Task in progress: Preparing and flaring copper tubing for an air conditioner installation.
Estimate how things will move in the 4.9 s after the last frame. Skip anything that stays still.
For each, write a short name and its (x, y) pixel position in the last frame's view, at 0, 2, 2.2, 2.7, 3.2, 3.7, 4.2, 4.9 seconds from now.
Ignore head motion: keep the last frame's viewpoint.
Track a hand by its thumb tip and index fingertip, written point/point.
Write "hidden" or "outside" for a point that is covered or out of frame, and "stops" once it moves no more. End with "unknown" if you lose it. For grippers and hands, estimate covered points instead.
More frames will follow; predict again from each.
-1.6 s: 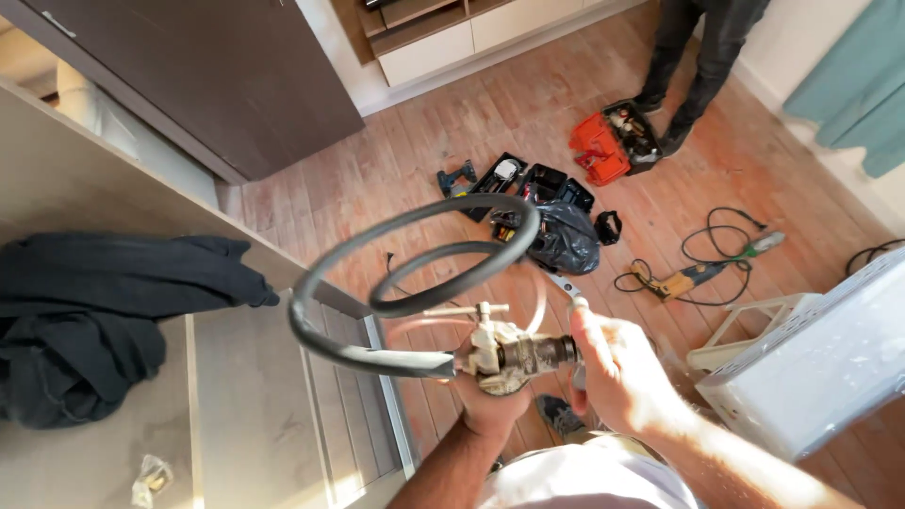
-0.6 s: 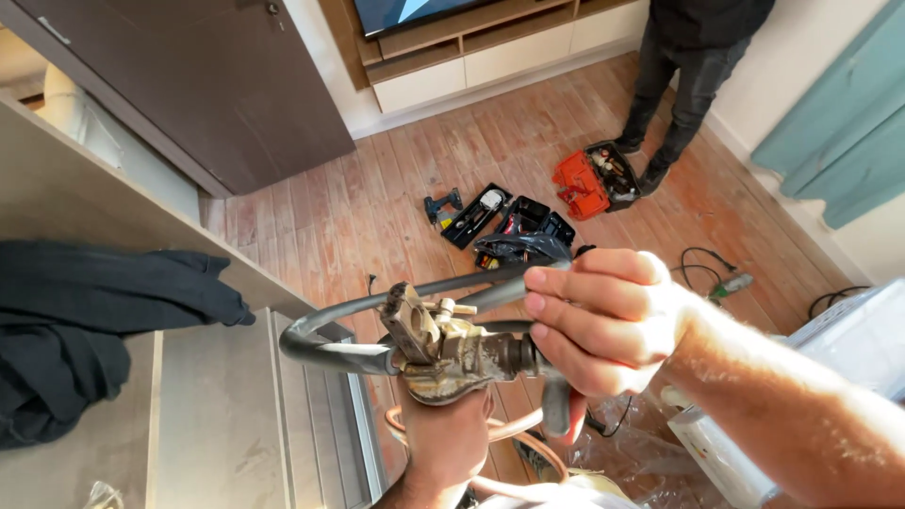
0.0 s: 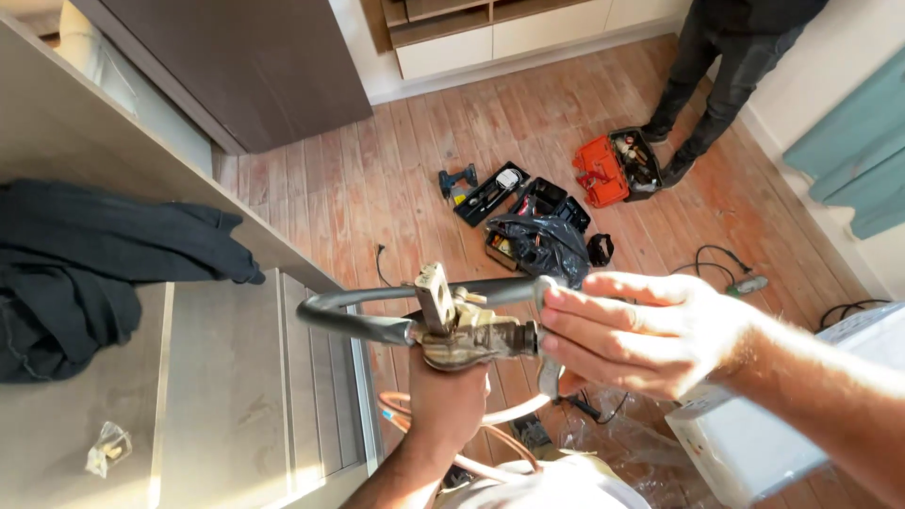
coiled copper tubing with black insulation: (431, 318) (378, 214) (431, 251) (451, 313) (439, 306) (433, 332) (425, 337) (378, 334)
flaring tool yoke with screw handle: (488, 339) (553, 329) (577, 374) (530, 351) (523, 413) (501, 391) (471, 436) (482, 416)
metal flaring clamp bar with holes: (436, 301) (521, 334) (538, 372) (500, 323) (482, 405) (468, 362) (437, 420) (447, 399)
left hand: (490, 353)/(469, 317) (546, 311)/(530, 296) (545, 351)/(545, 333) (541, 372)/(520, 338) (498, 396)/(507, 392) (504, 398)/(497, 372) (486, 439)/(476, 419) (493, 422)/(482, 389)
right hand: (563, 369)/(560, 333) (612, 337)/(589, 339) (623, 368)/(606, 349) (597, 368)/(600, 363) (541, 451)/(577, 408) (558, 391)/(562, 386) (517, 477)/(523, 459) (522, 455)/(551, 398)

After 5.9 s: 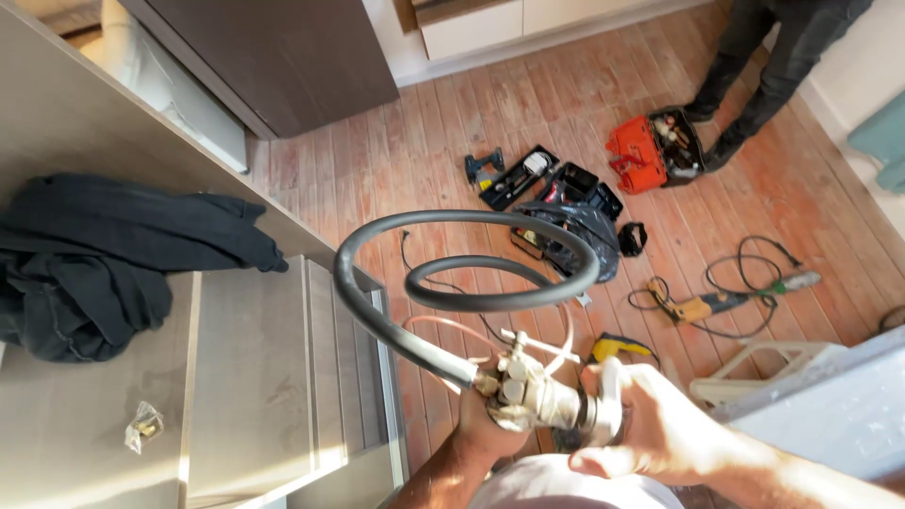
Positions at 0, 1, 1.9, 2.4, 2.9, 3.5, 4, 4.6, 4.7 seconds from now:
coiled copper tubing with black insulation: (467, 300) (423, 308) (430, 334) (410, 339) (426, 337) (430, 338) (422, 334) (438, 348) (437, 336)
flaring tool yoke with screw handle: (546, 399) (524, 396) (518, 449) (495, 414) (514, 458) (508, 455) (510, 455) (517, 481) (523, 463)
metal flaring clamp bar with holes: (502, 390) (483, 384) (486, 436) (444, 406) (470, 453) (461, 448) (463, 447) (460, 479) (471, 456)
left hand: (556, 401)/(537, 365) (539, 409)/(518, 374) (527, 445)/(513, 415) (508, 412)/(496, 403) (513, 435)/(499, 413) (524, 454)/(511, 423) (475, 378)/(467, 358) (489, 445)/(475, 410) (496, 446)/(482, 411)
right hand: (591, 451)/(593, 419) (607, 427)/(617, 410) (554, 457)/(564, 444) (562, 498)/(548, 460) outside/(541, 499) (600, 499)/(546, 458) (597, 500)/(571, 466) (604, 498)/(620, 496) outside/(564, 445)

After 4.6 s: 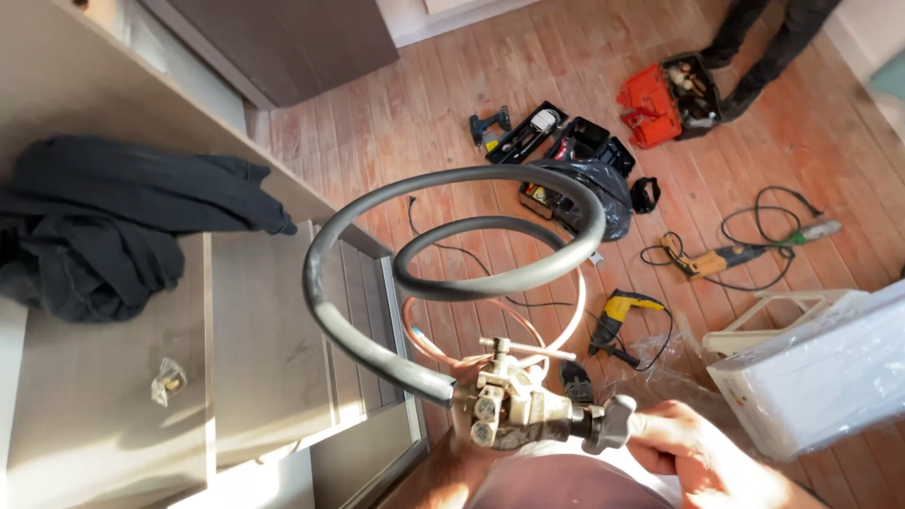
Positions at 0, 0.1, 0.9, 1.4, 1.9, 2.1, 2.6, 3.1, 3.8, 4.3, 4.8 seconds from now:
coiled copper tubing with black insulation: (455, 288) (453, 277) (414, 294) (420, 288) (418, 280) (403, 278) (410, 283) (438, 268) (482, 262) (571, 272) (492, 303)
flaring tool yoke with screw handle: (540, 414) (546, 395) (523, 376) (518, 384) (541, 374) (513, 357) (528, 375) (537, 392) (529, 437) (526, 442) (517, 443)
metal flaring clamp bar with holes: (484, 413) (494, 392) (474, 379) (472, 387) (500, 378) (467, 361) (485, 376) (503, 387) (501, 415) (505, 416) (506, 410)
left hand: (511, 381)/(495, 346) (517, 382)/(503, 348) (489, 362)/(496, 349) (476, 353)/(498, 355) (478, 353)/(492, 343) (487, 347)/(495, 334) (535, 381)/(519, 350) (541, 444)/(536, 398) (506, 465)/(512, 381) (529, 476)/(535, 420) (504, 438)/(512, 408)
right hand: (629, 426)/(644, 425) (603, 438)/(587, 376) (609, 443)/(607, 406) (666, 434)/(561, 361) (631, 430)/(602, 398) (629, 373)/(556, 326) (651, 391)/(612, 369) (589, 336)/(588, 331) (527, 360)/(538, 376) (555, 394)/(546, 373) (603, 332)/(581, 382)

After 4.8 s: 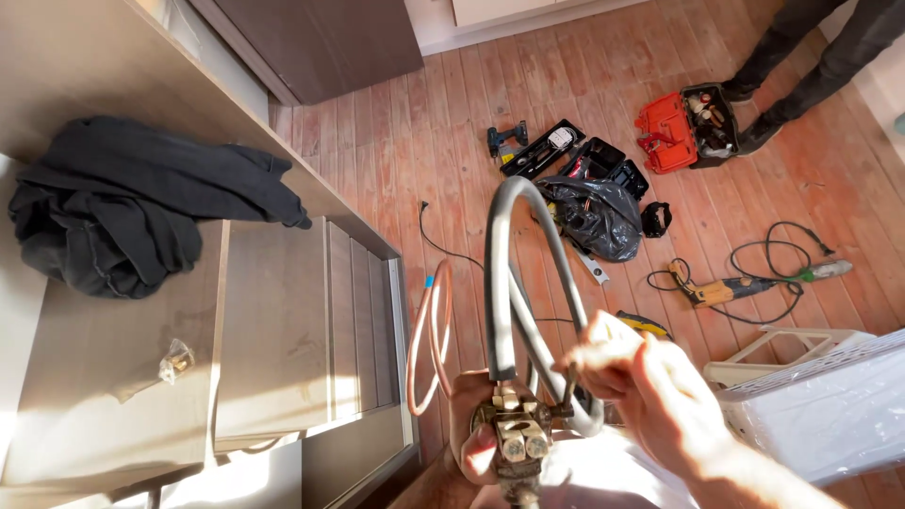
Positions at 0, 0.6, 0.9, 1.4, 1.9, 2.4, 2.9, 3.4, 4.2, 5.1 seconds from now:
coiled copper tubing with black insulation: (509, 311) (494, 321) (490, 316) (495, 316) (493, 317) (473, 305) (485, 311) (474, 307) (465, 320) (455, 306)
flaring tool yoke with screw handle: (523, 450) (517, 451) (512, 449) (513, 443) (519, 446) (529, 405) (534, 396) (551, 398) (552, 391) (576, 383)
metal flaring clamp bar with holes: (513, 417) (510, 417) (509, 419) (505, 419) (514, 423) (511, 379) (516, 376) (530, 382) stops
left hand: (509, 444)/(519, 416) (509, 430)/(495, 418) (482, 424)/(493, 392) (487, 420)/(514, 404) (489, 428)/(513, 406) (475, 421)/(514, 357) (488, 388)/(527, 344) (508, 361)/(532, 341) (513, 370)/(524, 364) (500, 357)/(518, 348)
right hand: (621, 348)/(593, 396) (657, 410)/(547, 427) (650, 415)/(555, 421) (660, 397)/(553, 392) (617, 431)/(555, 414) (529, 448)/(562, 443) (539, 431)/(551, 441) (549, 428)/(574, 429) (521, 434)/(546, 352) (538, 435)/(519, 400)

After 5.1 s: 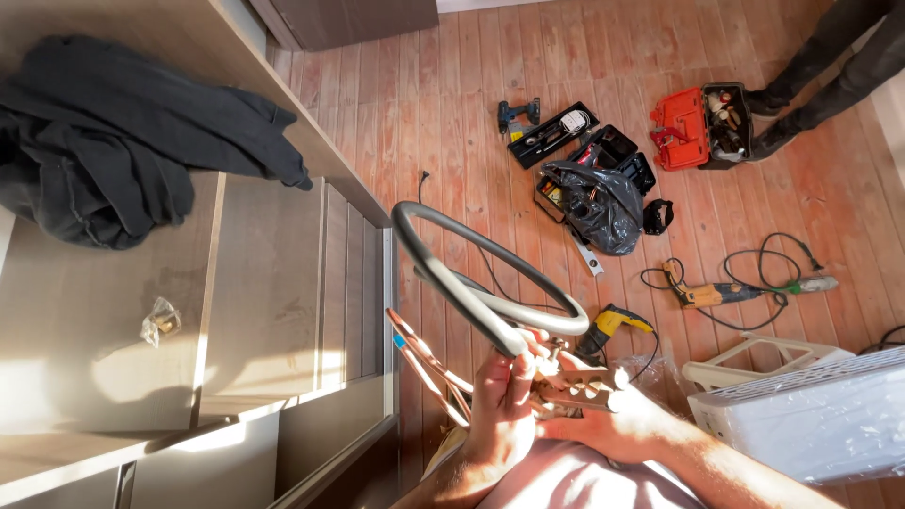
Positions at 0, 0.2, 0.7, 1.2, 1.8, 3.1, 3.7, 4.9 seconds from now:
coiled copper tubing with black insulation: (478, 300) (482, 294) (482, 298) (462, 321) (401, 358) (363, 330) (373, 312) hidden
flaring tool yoke with screw handle: (598, 393) (582, 389) (542, 368) (350, 323) (135, 272) (142, 281) stops
metal flaring clamp bar with holes: (559, 387) (546, 382) (521, 369) (479, 361) (447, 393) (396, 348) (419, 330) (202, 333)
left hand: (523, 359)/(541, 350) (513, 352)/(529, 350) (497, 316)/(510, 337) (450, 336)/(456, 331) (428, 376)/(431, 376) (359, 336)/(380, 334) (377, 322)/(390, 324) unknown
right hand: (551, 440)/(533, 402) (543, 432)/(526, 407) (511, 400)/(523, 375) unknown

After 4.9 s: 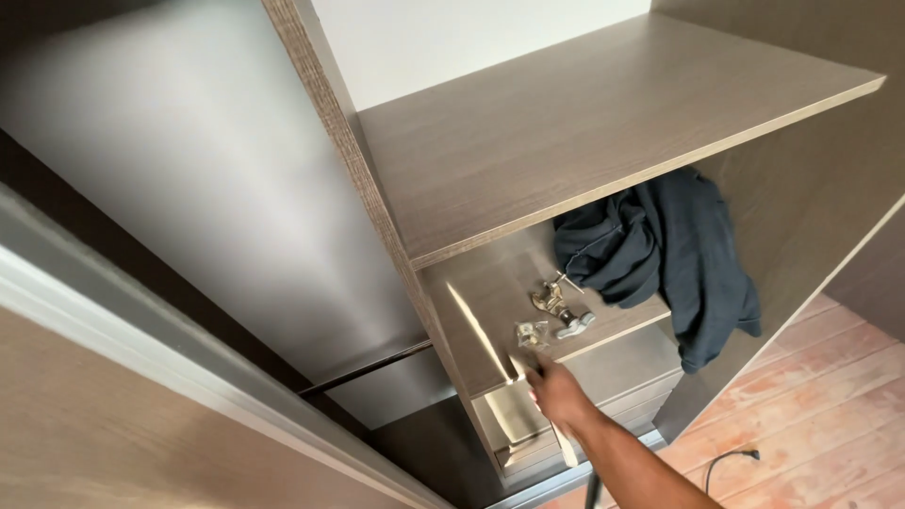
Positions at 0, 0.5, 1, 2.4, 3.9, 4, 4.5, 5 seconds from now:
metal flaring clamp bar with holes: (534, 368) (491, 331) (492, 351) stops
right hand: (529, 372)/(524, 358) (483, 341)/(499, 321) (480, 365)/(500, 335) outside outside outside outside outside

